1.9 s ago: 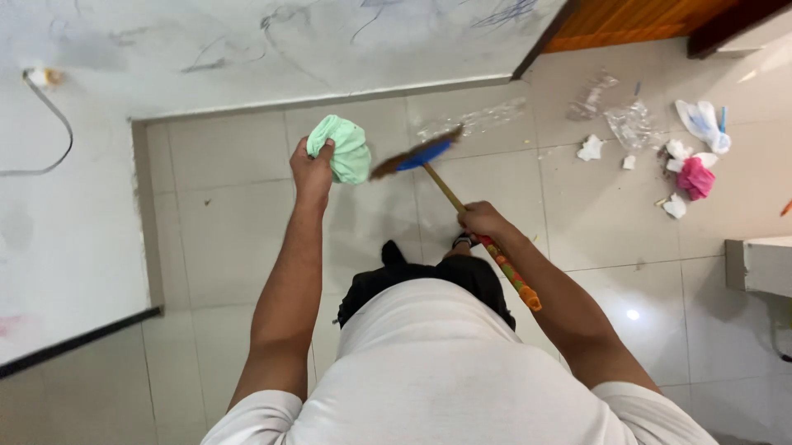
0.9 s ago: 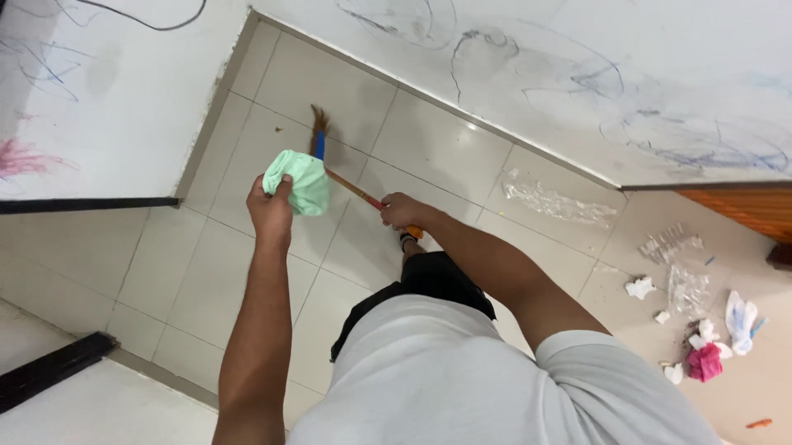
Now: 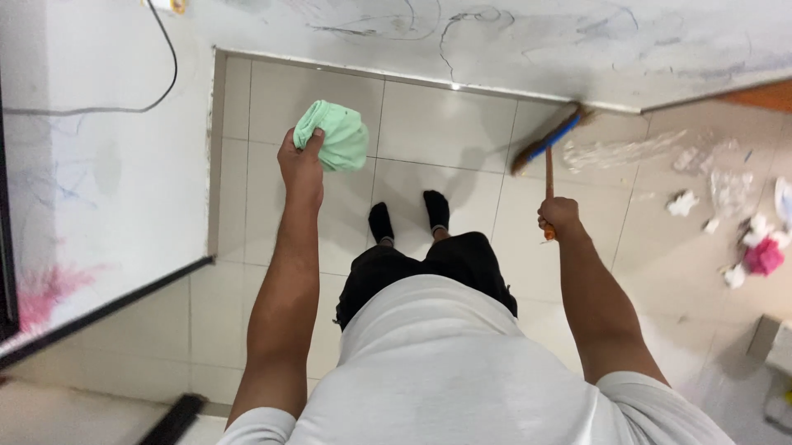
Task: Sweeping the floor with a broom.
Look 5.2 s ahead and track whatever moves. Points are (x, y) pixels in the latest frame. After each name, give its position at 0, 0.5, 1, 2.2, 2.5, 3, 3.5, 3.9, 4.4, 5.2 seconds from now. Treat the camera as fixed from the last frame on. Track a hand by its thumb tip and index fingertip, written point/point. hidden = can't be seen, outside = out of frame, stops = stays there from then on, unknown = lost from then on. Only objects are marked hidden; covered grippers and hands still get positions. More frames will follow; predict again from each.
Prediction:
light green cloth: (335, 135) (348, 127) (359, 123) (509, 103) (539, 102) (578, 89) (592, 31) (656, 25) (735, 30) outside
broom with blue head and orange handle: (549, 173) (400, 205) (514, 202) (619, 208) (620, 204) (508, 188) (632, 170) (603, 157) (656, 174) (780, 191)
long clear plastic strip: (631, 151) (658, 158) stops
left hand: (320, 131)/(316, 122) (335, 118)/(335, 110) (347, 114)/(347, 105) (501, 87)/(499, 82) (533, 85)/(532, 78) (577, 70)/(575, 57) (592, 15)/(589, 9) (662, 8)/(660, 2) (742, 14)/(736, 7) outside
right hand: (542, 205)/(538, 211) (417, 249)/(422, 231) (513, 238)/(513, 243) (598, 243)/(596, 248) (608, 252)/(608, 246) (533, 223)/(524, 225) (617, 205)/(613, 211) (609, 212)/(597, 207) (668, 215)/(663, 224) outside/(781, 236)

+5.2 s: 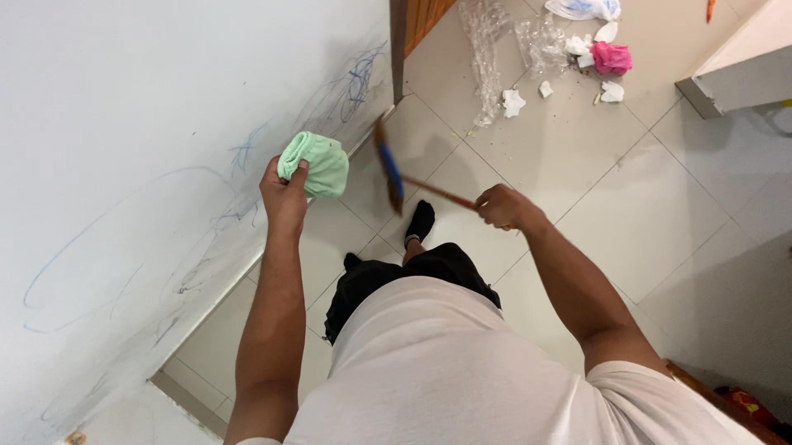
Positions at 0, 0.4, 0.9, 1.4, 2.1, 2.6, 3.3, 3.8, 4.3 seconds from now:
light green cloth: (317, 164) (325, 157) (347, 137) (411, 105) (507, 15) (563, 2) outside (641, 11) (699, 31)
broom with blue head and orange handle: (436, 190) (486, 161) (521, 127) (530, 169) (631, 165) (543, 280) (602, 119) (628, 277) (631, 161)
long clear plastic strip: (483, 62) (483, 62) (547, 12) outside stops
crinkled clear plastic wrapper: (541, 46) (541, 46) (591, 11) (562, 15) stops
crumpled white tissue: (512, 103) (512, 103) (603, 72) (582, 69) stops
small white paper scrap: (546, 89) (546, 89) (613, 59) (594, 64) stops
left hand: (304, 162)/(301, 154) (313, 155)/(308, 147) (337, 133)/(333, 124) (402, 97)/(401, 89) (505, 2)/outside outside outside outside (706, 14)/(704, 6)
right hand: (485, 210)/(478, 207) (511, 189)/(513, 184) (559, 180)/(549, 172) (555, 201)/(553, 204) (581, 246)/(591, 248) (543, 272)/(524, 296) (568, 187)/(571, 183) (591, 295)/(586, 302) (622, 188)/(622, 183)

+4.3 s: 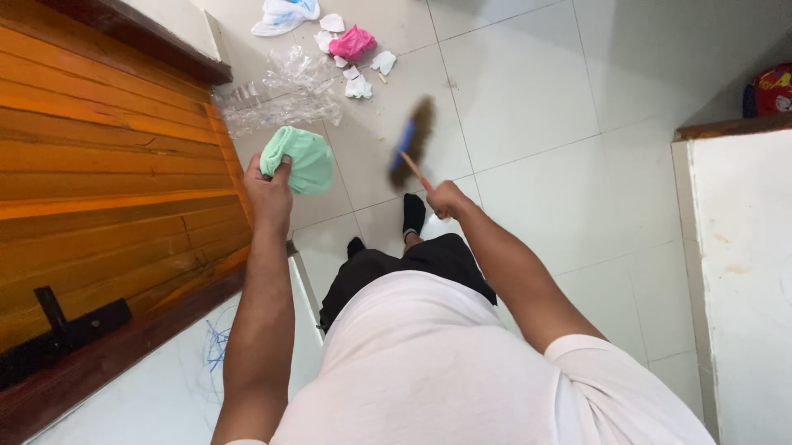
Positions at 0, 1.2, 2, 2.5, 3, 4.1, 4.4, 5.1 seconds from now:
light green cloth: (301, 159) (322, 35) outside outside outside (262, 65) (251, 57) (221, 156)
broom with blue head and orange handle: (417, 171) (442, 106) outside outside outside outside (335, 89) (309, 13)
crumpled pink bag: (353, 43) (353, 43) (353, 43) (353, 43) (353, 43) (353, 43) (353, 43) outside
white and blue plastic bag: (286, 15) (286, 15) (286, 15) (286, 15) (286, 15) (286, 15) (286, 15) outside
long clear plastic strip: (275, 111) (275, 111) (275, 111) (275, 111) (275, 111) (275, 111) (275, 111) (243, 55)
crinkled clear plastic wrapper: (301, 74) (301, 74) (301, 74) (301, 74) (301, 74) (301, 74) (301, 74) outside
left hand: (287, 156)/(282, 148) (309, 25)/(305, 18) outside outside outside (246, 70)/(239, 69) (234, 61)/(229, 62) (205, 166)/(202, 167)
right hand: (434, 197)/(434, 183) (450, 135)/(453, 136) (573, 22)/(568, 29) outside/(467, 2) outside (419, 3)/outside (408, 57)/(391, 61) (363, 17)/(362, 15)

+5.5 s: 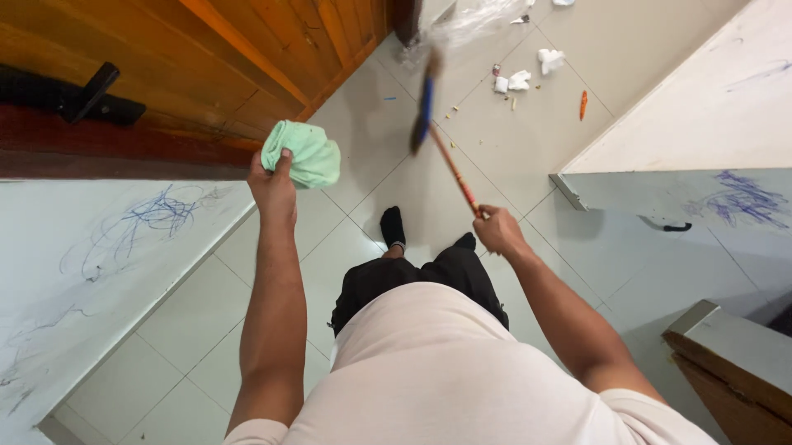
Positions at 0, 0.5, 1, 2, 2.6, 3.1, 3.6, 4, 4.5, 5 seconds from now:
light green cloth: (304, 153) (236, 161) (211, 188) (260, 169) (283, 144) (276, 181) (298, 159) (320, 145) (325, 153) (371, 119)
broom with blue head and orange handle: (450, 164) (322, 208) (357, 155) (418, 98) (396, 121) (375, 137) (399, 152) (448, 165) (510, 80) (502, 172)
white and blue plastic bag: (554, 2) outside stops
long clear plastic strip: (476, 21) (540, 16) stops
crinkled clear plastic wrapper: (487, 14) outside stops
left hand: (286, 149)/(283, 143) (215, 159)/(208, 150) (198, 189)/(196, 183) (246, 168)/(244, 165) (266, 143)/(263, 139) (261, 181)/(257, 177) (284, 159)/(282, 154) (304, 143)/(302, 137) (309, 151)/(307, 147) (357, 116)/(352, 111)
right hand: (480, 223)/(482, 208) (360, 223)/(358, 221) (386, 197)/(387, 189) (442, 135)/(437, 139) (431, 174)/(428, 165) (401, 166)/(398, 173) (453, 192)/(449, 179) (489, 186)/(487, 181) (539, 135)/(539, 126) (553, 188)/(549, 185)

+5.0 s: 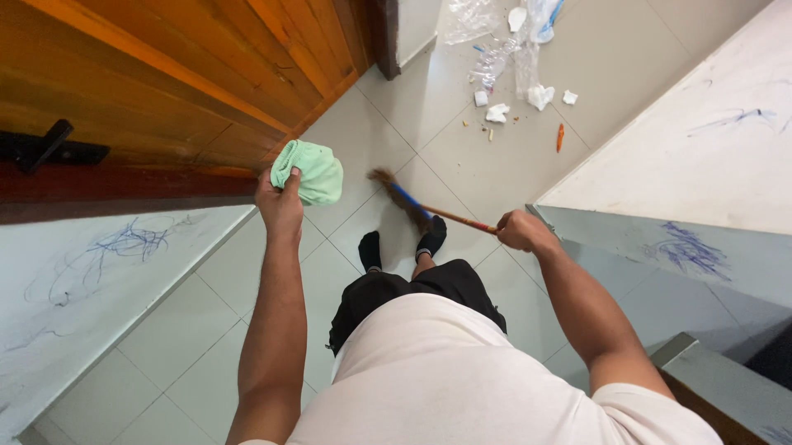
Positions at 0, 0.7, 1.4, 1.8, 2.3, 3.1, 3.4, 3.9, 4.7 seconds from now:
light green cloth: (311, 172) (327, 168) (415, 111) (471, 62) outside outside outside outside outside
broom with blue head and orange handle: (452, 216) (516, 154) (556, 148) (629, 140) (592, 105) (703, 55) (694, 9) outside outside
left hand: (295, 170)/(293, 164) (319, 161)/(314, 155) (421, 98)/(421, 91) (488, 37)/(485, 32) outside outside outside outside outside
right hand: (499, 235)/(497, 230) (563, 198)/(562, 189) (575, 206)/(577, 199) (638, 211)/(638, 206) (595, 124)/(591, 137) (710, 85)/(704, 97) (695, 25)/(696, 41) outside outside

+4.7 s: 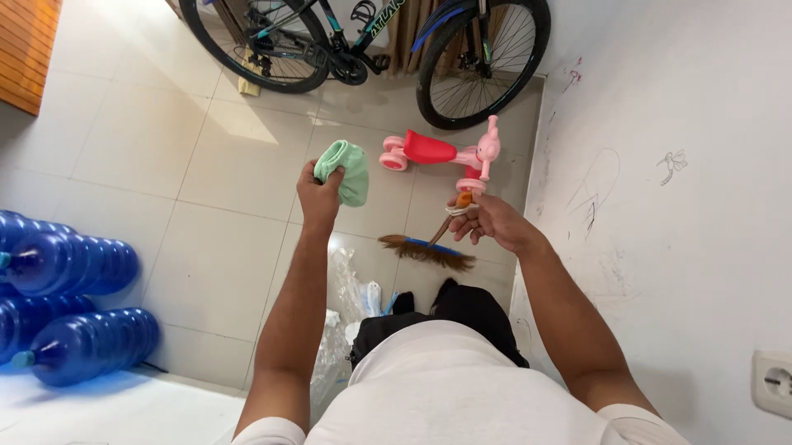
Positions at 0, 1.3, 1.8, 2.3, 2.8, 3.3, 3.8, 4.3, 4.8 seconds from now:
light green cloth: (345, 172) outside outside outside outside outside hidden hidden hidden
broom with blue head and orange handle: (443, 229) outside outside outside outside (629, 153) (544, 351) outside outside
left hand: (340, 166)/(334, 160) outside outside outside outside (702, 45)/(689, 55) (683, 308)/(669, 305) outside outside
right hand: (477, 189)/(452, 206) outside outside outside (675, 24)/(672, 19) (670, 227)/(669, 219) (561, 398)/(562, 402) outside outside

